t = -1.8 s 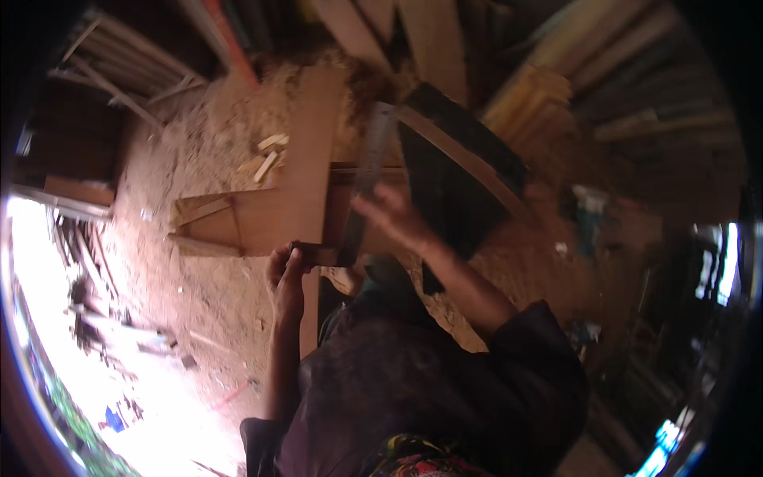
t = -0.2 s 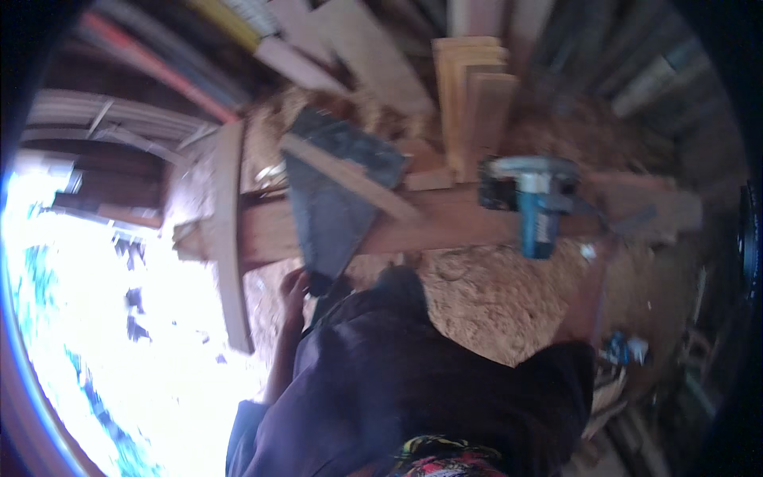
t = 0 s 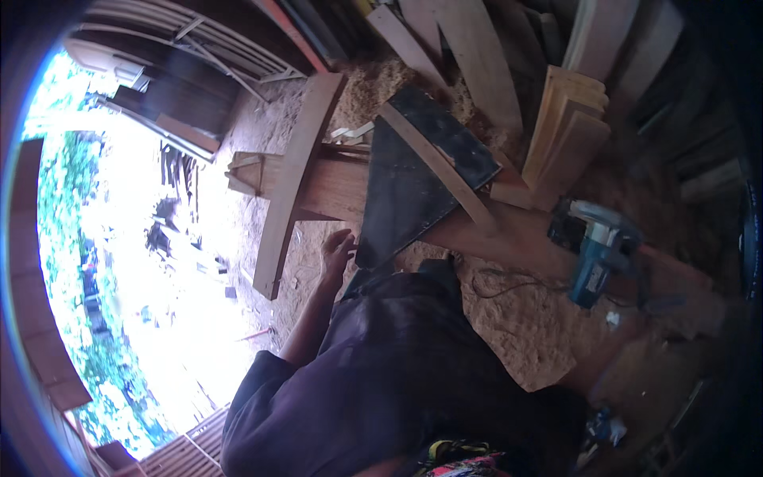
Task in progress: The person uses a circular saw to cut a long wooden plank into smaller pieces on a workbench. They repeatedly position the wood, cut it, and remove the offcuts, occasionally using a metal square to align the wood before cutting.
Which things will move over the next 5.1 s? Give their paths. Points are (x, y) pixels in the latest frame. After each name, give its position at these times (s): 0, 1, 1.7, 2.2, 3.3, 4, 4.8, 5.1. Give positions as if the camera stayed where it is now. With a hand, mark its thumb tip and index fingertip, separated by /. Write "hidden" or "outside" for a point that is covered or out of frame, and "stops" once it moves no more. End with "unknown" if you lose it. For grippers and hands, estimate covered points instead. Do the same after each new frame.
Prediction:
black triangular saw guide with wooden strip: (415, 173) (411, 144) (269, 171) (260, 155) (254, 158) (254, 160) (246, 156) (243, 159)
long flat wooden plank: (292, 185) (295, 188) (255, 269) (255, 271) (250, 275) (256, 269) stops
left hand: (346, 236)/(343, 231) (280, 212)/(283, 230) (259, 238)/(264, 252) (258, 238)/(264, 245) (252, 235)/(261, 238) (288, 183)/(267, 167) (275, 172)/(256, 162) (271, 172)/(252, 161)
right hand: (635, 300)/(646, 302) (452, 189)/(469, 200) (298, 170)/(319, 162) (282, 150)/(304, 142) (279, 151)/(297, 144) (280, 153)/(295, 140) (607, 278)/(623, 258) (618, 299)/(625, 274)

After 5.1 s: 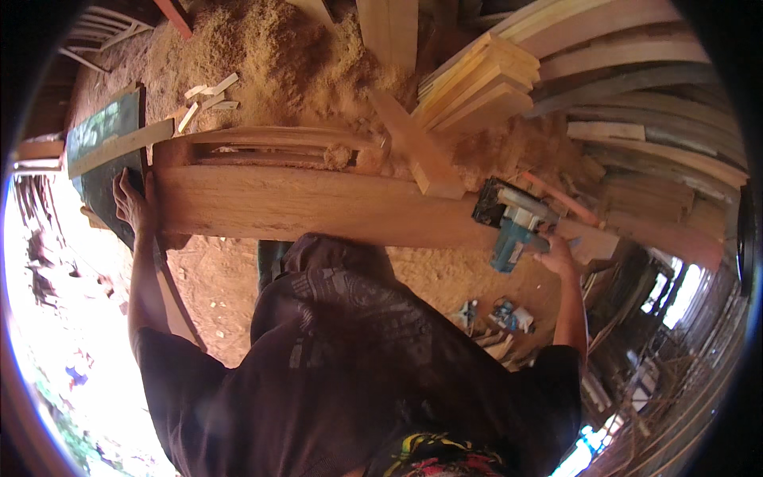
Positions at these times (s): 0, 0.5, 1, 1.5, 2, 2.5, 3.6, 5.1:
black triangular saw guide with wooden strip: (110, 165) (113, 164) (116, 170) (119, 168) (123, 164) (122, 168) stops
blue circular saw: (515, 224) (527, 236) (283, 128) (124, 103) (113, 114) (109, 112) stops
left hand: (147, 174)/(122, 168) (154, 171)/(128, 165) (160, 172)/(134, 165) (167, 174)/(141, 165) (173, 179)/(147, 169) (175, 182)/(150, 171) (185, 196)/(157, 172) (197, 196)/(187, 182)
right hand: (534, 256)/(539, 234) (548, 242)/(557, 223) (394, 120)/(398, 113) (159, 101)/(167, 87) (164, 125)/(169, 111) (160, 130)/(167, 114) (149, 135)/(156, 116) (139, 137)/(150, 116)

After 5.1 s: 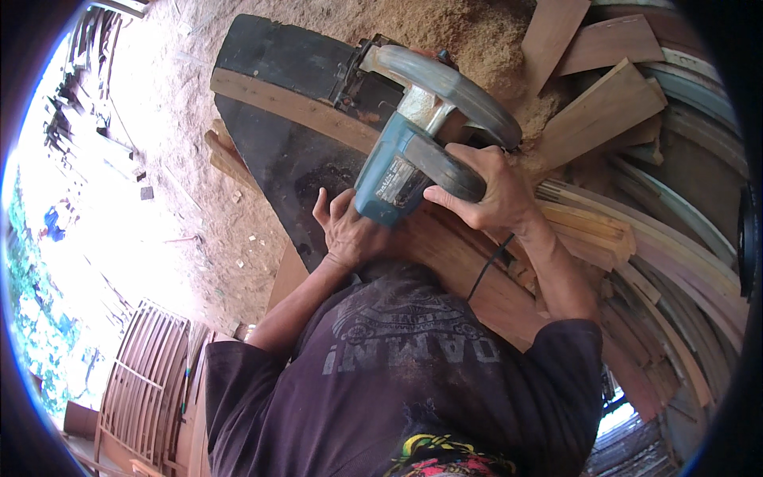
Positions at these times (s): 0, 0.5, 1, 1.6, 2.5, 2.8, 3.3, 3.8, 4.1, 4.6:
black triangular saw guide with wooden strip: (292, 125) (295, 124) (278, 123) (308, 120) (283, 94) (279, 82) (276, 87) (287, 109) (297, 121) (320, 116)
blue circular saw: (417, 134) (432, 135) (376, 109) (532, 218) (563, 363) (556, 350) (548, 334) (552, 341) (553, 368) (553, 368)
left hand: (384, 222)/(382, 203) (385, 224)/(388, 211) (380, 224)/(380, 215) (358, 192)/(351, 196) (313, 143)/(298, 142) (305, 138)/(289, 129) (305, 140)/(294, 126) (334, 159)/(323, 151) (360, 161)/(350, 159) (361, 248)/(366, 246)
right hand: (428, 192)/(452, 179) (425, 192)/(435, 171) (367, 165)/(366, 125) (477, 198)/(493, 163) (550, 368)/(563, 359) (544, 362)/(553, 351) (543, 350)/(550, 340) (553, 347)/(561, 337) (555, 251)/(559, 240) (403, 141)/(428, 117)

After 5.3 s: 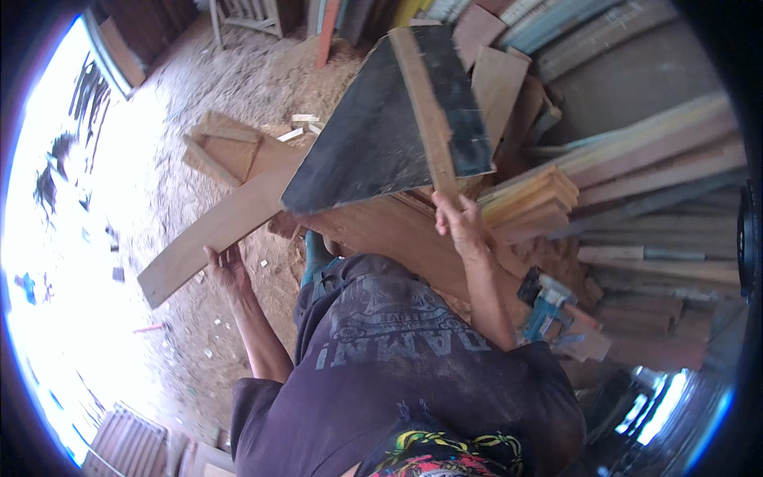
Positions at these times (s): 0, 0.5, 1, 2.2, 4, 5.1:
black triangular saw guide with wooden strip: (393, 125) (599, 166) (613, 172) (638, 229) (265, 148) (264, 134)
long flat wooden plank: (232, 221) (153, 227) (259, 134) (361, 183) (232, 296) (233, 293)
left hand: (204, 248)/(212, 238) (93, 274)/(94, 265) (254, 172)/(242, 173) (358, 223)/(353, 188) (227, 245)/(231, 261) (224, 242)/(230, 243)
right hand: (437, 194)/(437, 202) (581, 231)/(571, 231) (593, 238)/(583, 239) (607, 281)/(599, 274) (319, 159)/(327, 164) (309, 144)/(322, 156)

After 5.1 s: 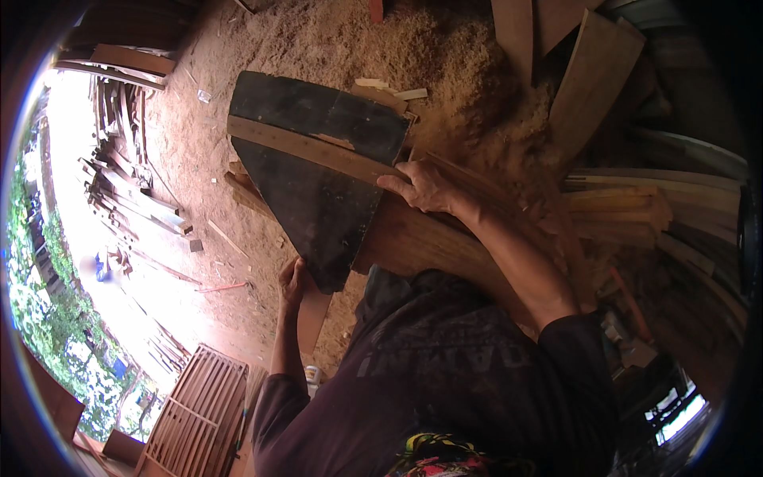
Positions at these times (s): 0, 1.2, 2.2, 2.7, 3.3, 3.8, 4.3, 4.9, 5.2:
black triangular saw guide with wooden strip: (320, 167) (315, 170) (301, 161) (298, 164) (301, 164) (303, 163) (308, 160) (306, 155) (306, 150)
blue circular saw: (613, 334) (613, 334) (613, 334) (613, 334) (609, 340) (613, 308) (514, 175) (446, 155) (438, 148)
left hand: (300, 260)/(305, 254) (294, 251)/(304, 256) (371, 190)/(333, 167) (367, 183)/(328, 159) (373, 181)/(333, 158) (372, 181)/(333, 159) (380, 191)/(341, 165) (388, 200)/(351, 170) (385, 194)/(350, 167)
right hand: (376, 184)/(395, 177) (372, 175)/(391, 175) (578, 253)/(583, 247) (598, 324)/(607, 317) (606, 355)/(613, 338) (626, 326)/(630, 318) (531, 214)/(536, 199) (472, 197)/(479, 185) (461, 189)/(471, 179)

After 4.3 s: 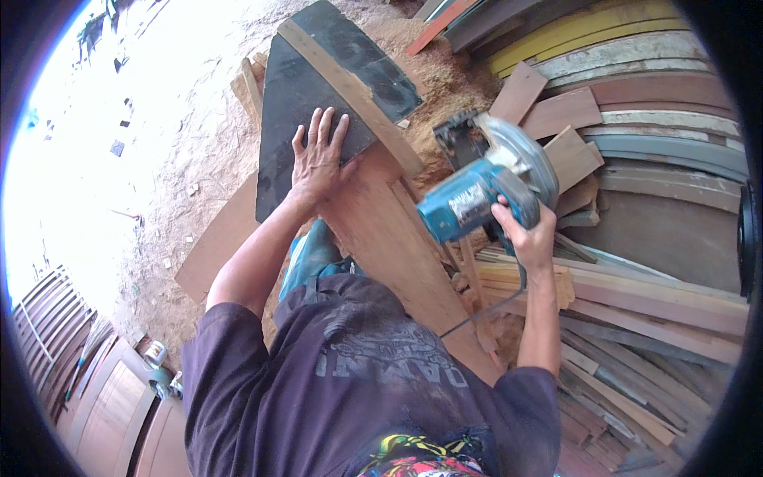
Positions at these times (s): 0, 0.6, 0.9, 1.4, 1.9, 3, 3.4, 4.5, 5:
blue circular saw: (491, 179) (436, 150) (433, 142) (427, 135) (425, 131) (412, 118) (409, 116) (404, 111) (403, 112)
left hand: (357, 158)/(345, 116) (357, 171)/(345, 127) (357, 164)/(345, 124) (355, 169)/(344, 127) (359, 175)/(346, 134) (351, 179)/(346, 136) (350, 180)/(346, 135) (357, 182)/(345, 136) unknown
right hand: (498, 208)/(501, 202) (444, 189)/(452, 184) (438, 180)/(447, 177) (432, 174)/(441, 171) (430, 171)/(441, 168) (418, 158)/(430, 156) (415, 155)/(428, 153) (408, 150)/(420, 148) (407, 149)/(417, 146)

